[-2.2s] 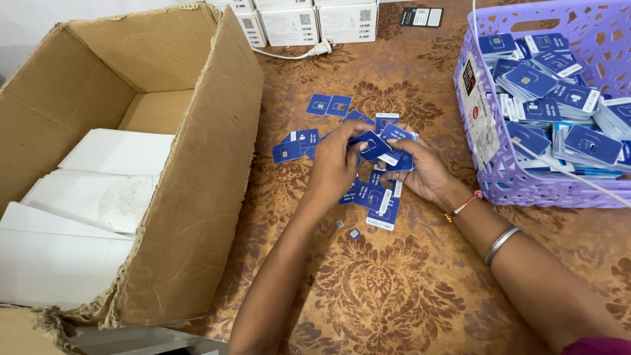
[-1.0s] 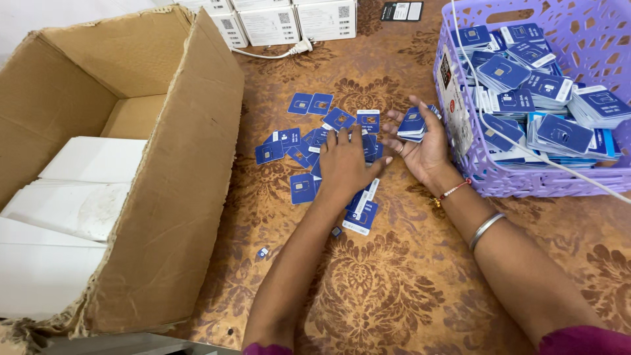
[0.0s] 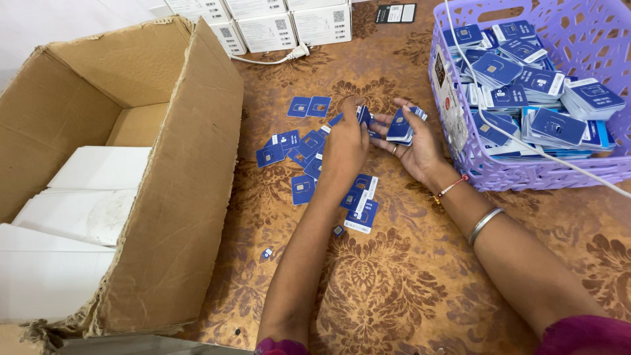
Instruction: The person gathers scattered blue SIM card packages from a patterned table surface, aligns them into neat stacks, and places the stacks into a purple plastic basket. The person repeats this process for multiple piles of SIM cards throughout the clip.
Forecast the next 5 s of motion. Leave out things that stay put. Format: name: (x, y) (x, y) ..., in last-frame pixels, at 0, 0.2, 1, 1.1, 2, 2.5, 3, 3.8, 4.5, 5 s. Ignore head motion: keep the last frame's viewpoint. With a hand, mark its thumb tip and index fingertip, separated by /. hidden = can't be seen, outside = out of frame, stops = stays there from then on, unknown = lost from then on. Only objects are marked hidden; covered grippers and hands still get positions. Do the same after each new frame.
thick stack of blue SIM cards: (404, 125) (396, 132) (386, 136) (386, 137) (414, 122) (412, 122) (393, 130) (377, 141) (367, 148) (361, 162)
left hand: (362, 125)/(356, 102) (370, 121)/(365, 102) (376, 161)/(383, 116) (379, 162)/(381, 109) (375, 145)/(372, 131) (372, 141)/(376, 125) (379, 127)/(376, 119) (335, 171)/(320, 143) (323, 154)/(313, 147) (370, 195)/(350, 165)
right hand: (408, 108)/(396, 101) (398, 112)/(387, 106) (398, 110)/(373, 112) (395, 110)/(371, 112) (424, 101)/(416, 94) (409, 110)/(410, 95) (395, 112)/(387, 105) (374, 133)/(368, 118) (365, 139)/(357, 127) (364, 140)/(351, 134)

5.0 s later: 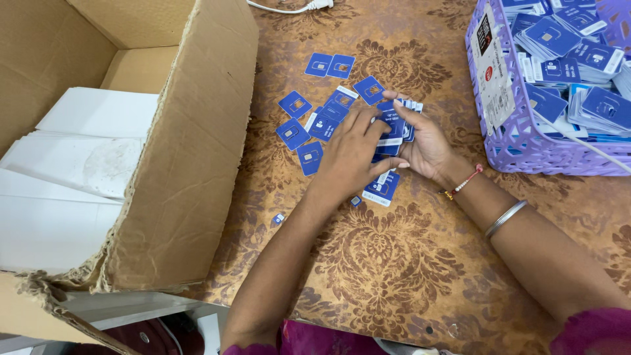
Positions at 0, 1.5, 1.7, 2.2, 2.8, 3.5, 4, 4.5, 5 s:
thick stack of blue SIM cards: (393, 126) (383, 133) (381, 135) (381, 132) (376, 134) (576, 53) (531, 57) (536, 68) (541, 79)
left hand: (399, 163)/(382, 128) (378, 164)/(375, 111) (378, 162)/(376, 110) (388, 160)/(382, 90) (387, 160)/(376, 88) (489, 162)/(510, 116) (534, 151)/(559, 118) (533, 152)/(555, 119) (335, 128)/(307, 102)
right hand: (400, 102)/(385, 94) (376, 139)/(366, 99) (378, 129)/(360, 113) (405, 98)/(366, 108) (378, 123)/(362, 110) (556, 88)/(563, 30) (522, 85)/(536, 42) (540, 37)/outside (381, 132)/(391, 98)

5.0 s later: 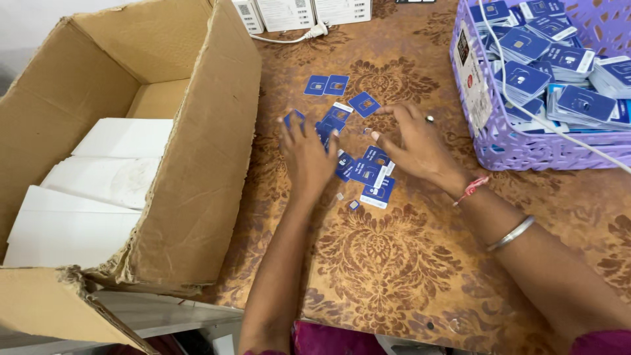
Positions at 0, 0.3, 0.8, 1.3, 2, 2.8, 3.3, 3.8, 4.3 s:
thin stack of blue SIM cards: hidden hidden hidden hidden hidden (356, 123) (346, 120) (346, 116) (352, 116)
blue SIM card with punched-out slot: (364, 104) (364, 104) (353, 106) (347, 116) (373, 108) hidden hidden hidden hidden
left hand: (335, 136)/(309, 115) (344, 139)/(312, 118) (355, 142)/(323, 107) (362, 148)/(331, 98) (340, 136)/(339, 106) (346, 135)/(348, 101) (341, 126)/(332, 95) (335, 126)/(334, 96) (349, 135)/(336, 92)
right hand: (376, 136)/(383, 106) (362, 126)/(378, 96) (360, 107)/(359, 88) (348, 116)/(348, 91) (380, 97)/(375, 86) (361, 110)/(358, 96) (364, 107)/(360, 91) (358, 111)/(355, 104) (351, 114)/(347, 99)

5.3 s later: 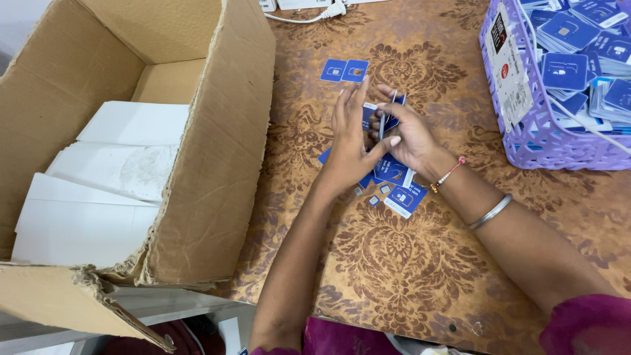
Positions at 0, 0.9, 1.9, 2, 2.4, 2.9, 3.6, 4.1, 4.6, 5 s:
thin stack of blue SIM cards: (390, 114) (374, 124) (413, 106) (411, 105) (367, 136) (414, 89) (413, 87) (406, 92) (390, 102) (394, 110)
blue SIM card with chip: (333, 70) (333, 70) (333, 70) (333, 70) (333, 70) (333, 70) (356, 67) (374, 64) hidden hidden
blue SIM card with punched-out slot: (355, 71) (355, 71) (355, 71) (355, 71) (355, 71) (355, 71) (360, 59) (372, 65) hidden hidden
left hand: (391, 143)/(366, 80) (383, 124)/(354, 111) (349, 140)/(355, 116) (339, 128)/(341, 99) (354, 126)/(353, 109) (358, 76)/(318, 67) (355, 65)/(347, 60) (361, 74)/(359, 58) (343, 140)/(329, 117) (354, 155)/(340, 125)
right hand: (385, 106)/(380, 90) (386, 96)/(354, 101) (422, 79)/(403, 78) (417, 83)/(401, 78) (369, 121)/(349, 113) (423, 65)/(409, 61) (423, 63)/(406, 59) (414, 66)/(397, 58) (392, 90)/(379, 79) (385, 105)/(387, 90)

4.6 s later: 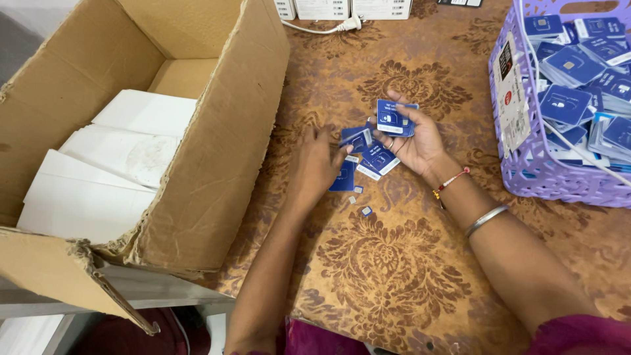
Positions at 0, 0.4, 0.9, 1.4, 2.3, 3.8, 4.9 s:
thin stack of blue SIM cards: (396, 117) (399, 125) (393, 126) (404, 124) (369, 143) (441, 138) (438, 140)
left hand: (346, 150)/(334, 125) (355, 165)/(345, 135) (343, 132)/(343, 117) (345, 182)/(319, 148) (335, 153)/(325, 125) (417, 166)/(406, 139) (397, 165)/(391, 135)
right hand: (399, 106)/(387, 94) (391, 120)/(395, 105) (385, 119)/(385, 99) (410, 105)/(394, 100) (366, 137)/(357, 122) (446, 128)/(439, 111) (435, 132)/(430, 112)

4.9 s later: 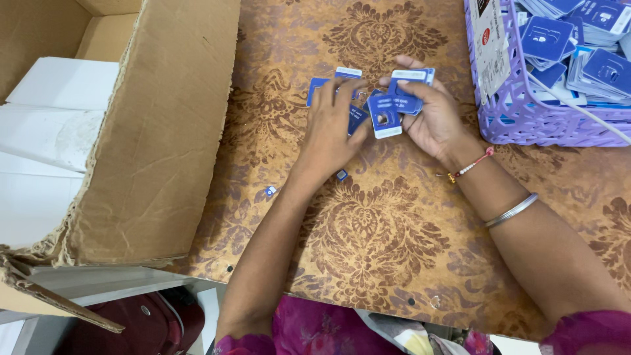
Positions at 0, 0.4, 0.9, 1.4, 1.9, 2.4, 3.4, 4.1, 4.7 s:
thin stack of blue SIM cards: (409, 91) (416, 92) (398, 97) (426, 84) (410, 92) (417, 85) (429, 83) (399, 96) (405, 89)
blue SIM card with white label: (384, 115) (377, 177) (377, 177) (377, 172) (376, 87) (413, 84) hidden hidden hidden
blue SIM card with white label: hidden (382, 106) (382, 106) (382, 106) (382, 106) (382, 106) (377, 106) (400, 95) hidden
left hand: (368, 122)/(359, 88) (360, 135)/(329, 112) (371, 104)/(363, 84) (379, 195)/(374, 135) (364, 102)/(362, 93) (367, 117)/(377, 94) (378, 121)/(373, 84) (393, 98)/(386, 69) (347, 101)/(341, 75)
right hand: (405, 81)/(399, 60) (417, 79)/(411, 60) (395, 79)/(382, 64) (433, 59)/(416, 51) (415, 68)/(397, 66) (424, 68)/(411, 58) (464, 48)/(432, 41) (397, 77)/(384, 63) (425, 59)/(398, 61)

